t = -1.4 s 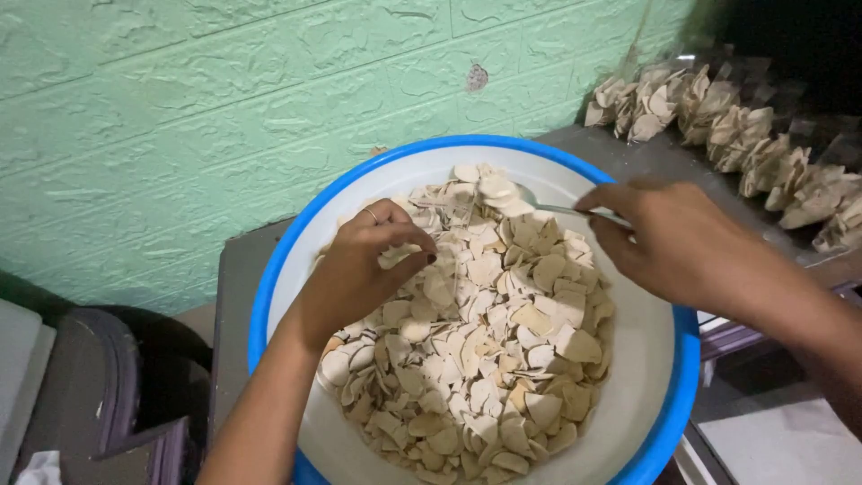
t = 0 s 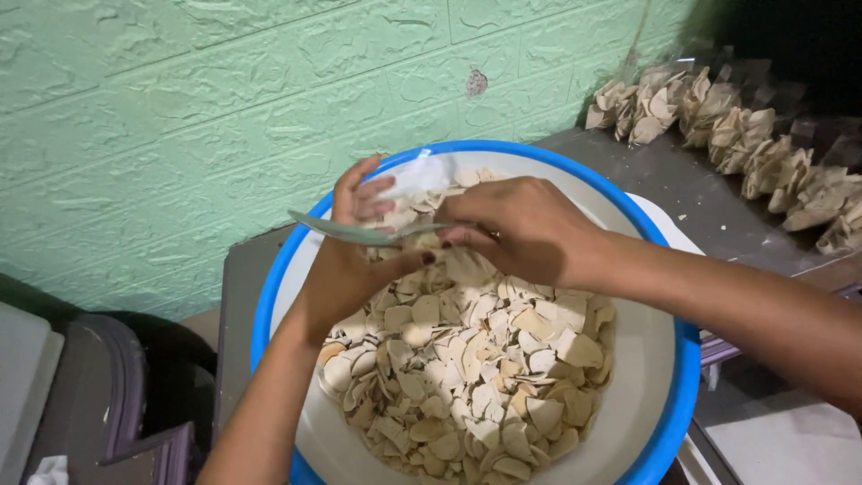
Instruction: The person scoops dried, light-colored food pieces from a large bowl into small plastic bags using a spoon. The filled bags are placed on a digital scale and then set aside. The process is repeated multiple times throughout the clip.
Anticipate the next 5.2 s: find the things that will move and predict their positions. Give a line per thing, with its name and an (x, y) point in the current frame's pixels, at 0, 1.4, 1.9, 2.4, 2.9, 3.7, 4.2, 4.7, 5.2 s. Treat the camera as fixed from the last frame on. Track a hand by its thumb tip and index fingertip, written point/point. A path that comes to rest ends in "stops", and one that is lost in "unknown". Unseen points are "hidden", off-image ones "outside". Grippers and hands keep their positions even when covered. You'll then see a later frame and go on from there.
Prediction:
metal spoon: (391, 236) (558, 209) (531, 211) (527, 207) (513, 181) (469, 152) (478, 116) (527, 64) (417, 111)
small clear plastic bag: (404, 209) (391, 223) (395, 225) (396, 235) (406, 248) (412, 237) (391, 219) (386, 220) (384, 219)
left hand: (439, 259)/(373, 163) (425, 262)/(396, 203) (424, 262)/(400, 197) (433, 277)/(410, 221) (430, 293)/(412, 225) (437, 276)/(419, 240) (414, 247)/(402, 195) (423, 252)/(404, 207) (422, 257)/(388, 188)
right hand: (443, 238)/(434, 226) (608, 186)/(612, 215) (566, 208)/(564, 207) (571, 209)/(557, 208) (573, 182)/(563, 173) (541, 146)/(526, 135) (544, 139)/(531, 125) (544, 98)/(528, 123) (434, 205)/(419, 177)

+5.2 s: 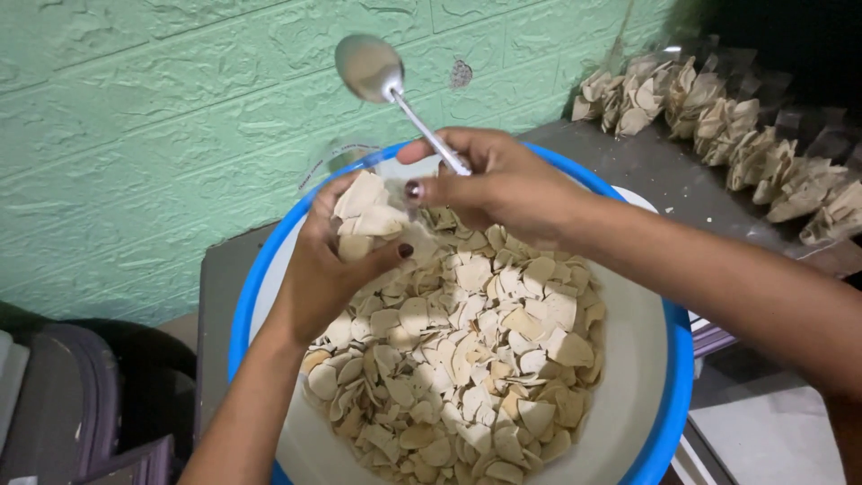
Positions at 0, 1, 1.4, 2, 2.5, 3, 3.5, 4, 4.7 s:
metal spoon: (397, 96) (409, 115) (750, 22) (682, 152) (617, 171) (672, 152) (688, 144) (683, 148) (624, 151)
small clear plastic bag: (366, 210) (396, 223) (623, 106) (647, 233) (614, 244) (614, 244) (614, 244) (614, 244) (603, 217)
left hand: (407, 248)/(370, 177) (423, 271)/(396, 192) (418, 273)/(399, 205) (376, 289)/(375, 234) (357, 300)/(359, 247) (355, 304)/(359, 253) (355, 305)/(361, 256) (356, 312)/(365, 263) (355, 316)/(364, 271)
right hand: (418, 194)/(401, 165) (415, 192)/(417, 199) (689, 56)/(674, 48) (674, 199)/(660, 209) (629, 212)/(621, 225) (699, 188)/(666, 197) (724, 185)/(693, 193) (679, 202)/(679, 202) (640, 189)/(627, 191)

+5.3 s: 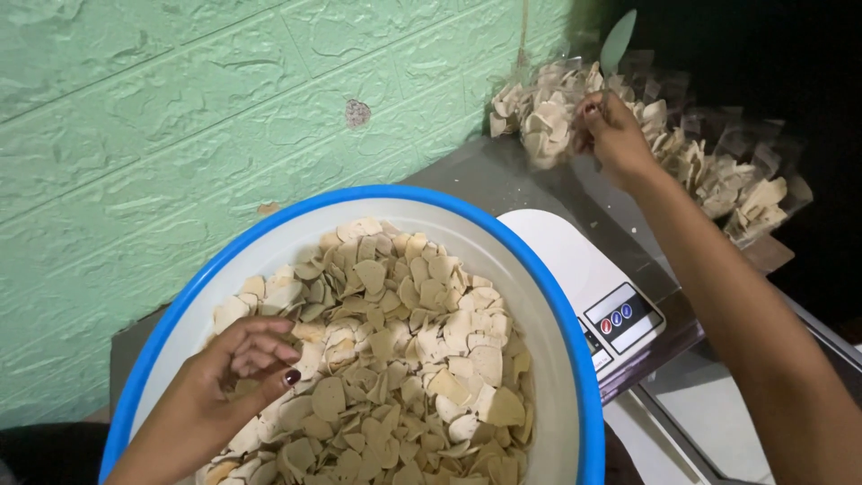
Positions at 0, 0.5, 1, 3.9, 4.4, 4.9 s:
metal spoon: (607, 74) (580, 78) (560, 81) (466, 350) (466, 367) (477, 354)
small clear plastic bag: (550, 128) (548, 123) (555, 125) (524, 134) stops
right hand: (589, 105)/(580, 117) (583, 107)/(579, 106) (594, 115)/(591, 93) (508, 350)/(491, 337) (502, 364)/(486, 354) (512, 354)/(490, 339)

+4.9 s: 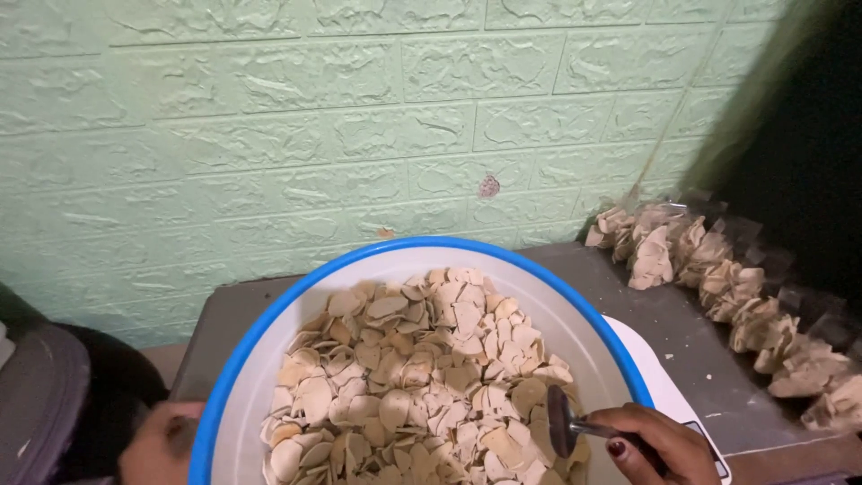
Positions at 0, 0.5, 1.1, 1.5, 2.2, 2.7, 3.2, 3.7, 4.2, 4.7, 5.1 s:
metal spoon: (574, 426) (577, 403) (593, 398) (593, 387) (503, 345) (505, 352) (507, 345) (478, 328) (476, 318) (474, 333) (464, 345)
small clear plastic bag: hidden (182, 283) (407, 302) (427, 314) (437, 323) (431, 322) (435, 322) (449, 326) (457, 314) (468, 339) (474, 354)
left hand: (205, 431)/(206, 410) (173, 266)/(111, 255) (407, 290)/(418, 263) (419, 323)/(429, 265) (434, 328)/(444, 277) (431, 322)/(438, 270) (435, 321)/(437, 269) (453, 350)/(458, 295) (446, 341)/(456, 289) (445, 340)/(461, 328) (443, 338)/(446, 333)
right hand: (613, 438)/(589, 416) (609, 416)/(589, 401) (622, 411)/(604, 396) (632, 407)/(609, 388) (546, 346)/(552, 350) (553, 345)/(551, 371) (555, 338)/(553, 373) (524, 333)/(526, 339) (530, 325)/(524, 318) (526, 332)/(521, 326) (519, 340)/(508, 331)

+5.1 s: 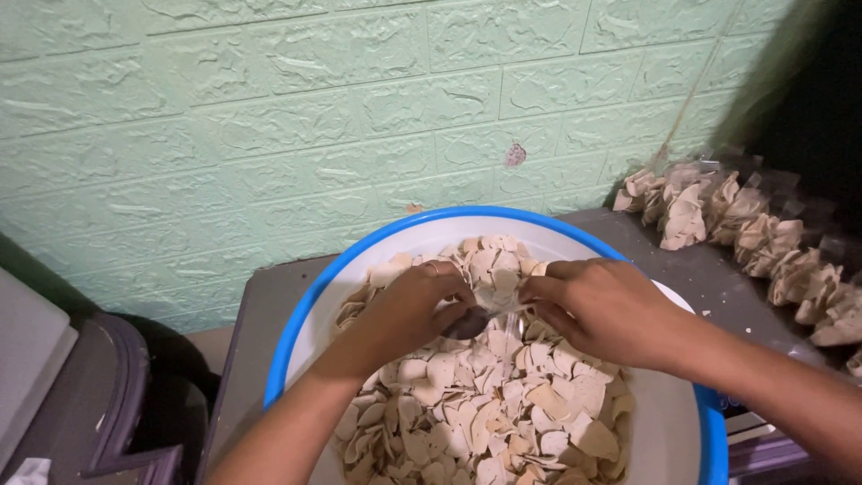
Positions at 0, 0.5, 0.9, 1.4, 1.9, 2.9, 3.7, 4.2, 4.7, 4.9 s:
metal spoon: (488, 315) (490, 310) (492, 305) (492, 308) (499, 314) (541, 295) (541, 255) (515, 267) (492, 315) (496, 327)
small clear plastic bag: (498, 323) (490, 317) (489, 313) (492, 333) (483, 333) (467, 303) (463, 307) (468, 313) (459, 326) (465, 337)
left hand: (466, 309)/(469, 305) (469, 326)/(465, 307) (482, 327)/(479, 298) (482, 335)/(481, 288) (481, 314)/(482, 306) (447, 316)/(460, 294) (449, 319)/(460, 302) (451, 312)/(466, 294) (466, 325)/(471, 317) (473, 340)/(471, 334)
right hand: (542, 306)/(530, 299) (535, 304)/(533, 299) (539, 298)/(536, 306) (538, 307)/(530, 298) (550, 306)/(538, 300) (577, 287)/(575, 284) (589, 258)/(583, 256) (563, 276)/(557, 265) (532, 300)/(533, 299) (530, 312)/(532, 313)

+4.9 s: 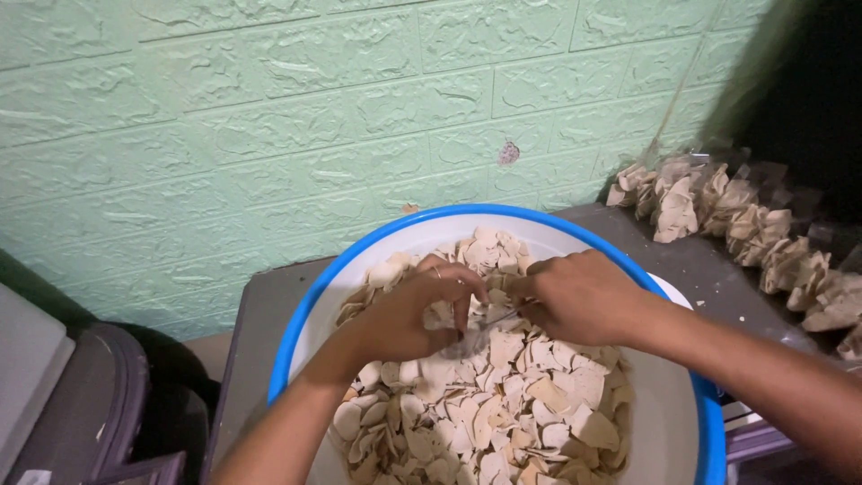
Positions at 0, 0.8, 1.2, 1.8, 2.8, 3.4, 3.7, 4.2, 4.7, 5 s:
metal spoon: (492, 323) (565, 231) (531, 252) (522, 279) (501, 277) (508, 260) (501, 266) (497, 277) (555, 236) (542, 256)
small clear plastic bag: (461, 334) (449, 329) (448, 330) (450, 329) (445, 329) (448, 326) (448, 327) (446, 323) stops
left hand: (468, 336)/(466, 331) (458, 321)/(456, 319) (455, 324)/(452, 318) (449, 322)/(450, 312) (457, 313)/(457, 311) (458, 311)/(462, 310) (459, 311)/(461, 310) (460, 309)/(463, 309) (460, 314)/(457, 307) (459, 303)/(460, 296)
right hand: (525, 308)/(527, 308) (613, 221)/(617, 230) (567, 245)/(572, 250) (556, 275)/(554, 277) (544, 275)/(538, 265) (574, 240)/(569, 255) (569, 251)/(547, 258) (543, 253)/(550, 263) (598, 230)/(606, 240) (572, 251)/(578, 251)

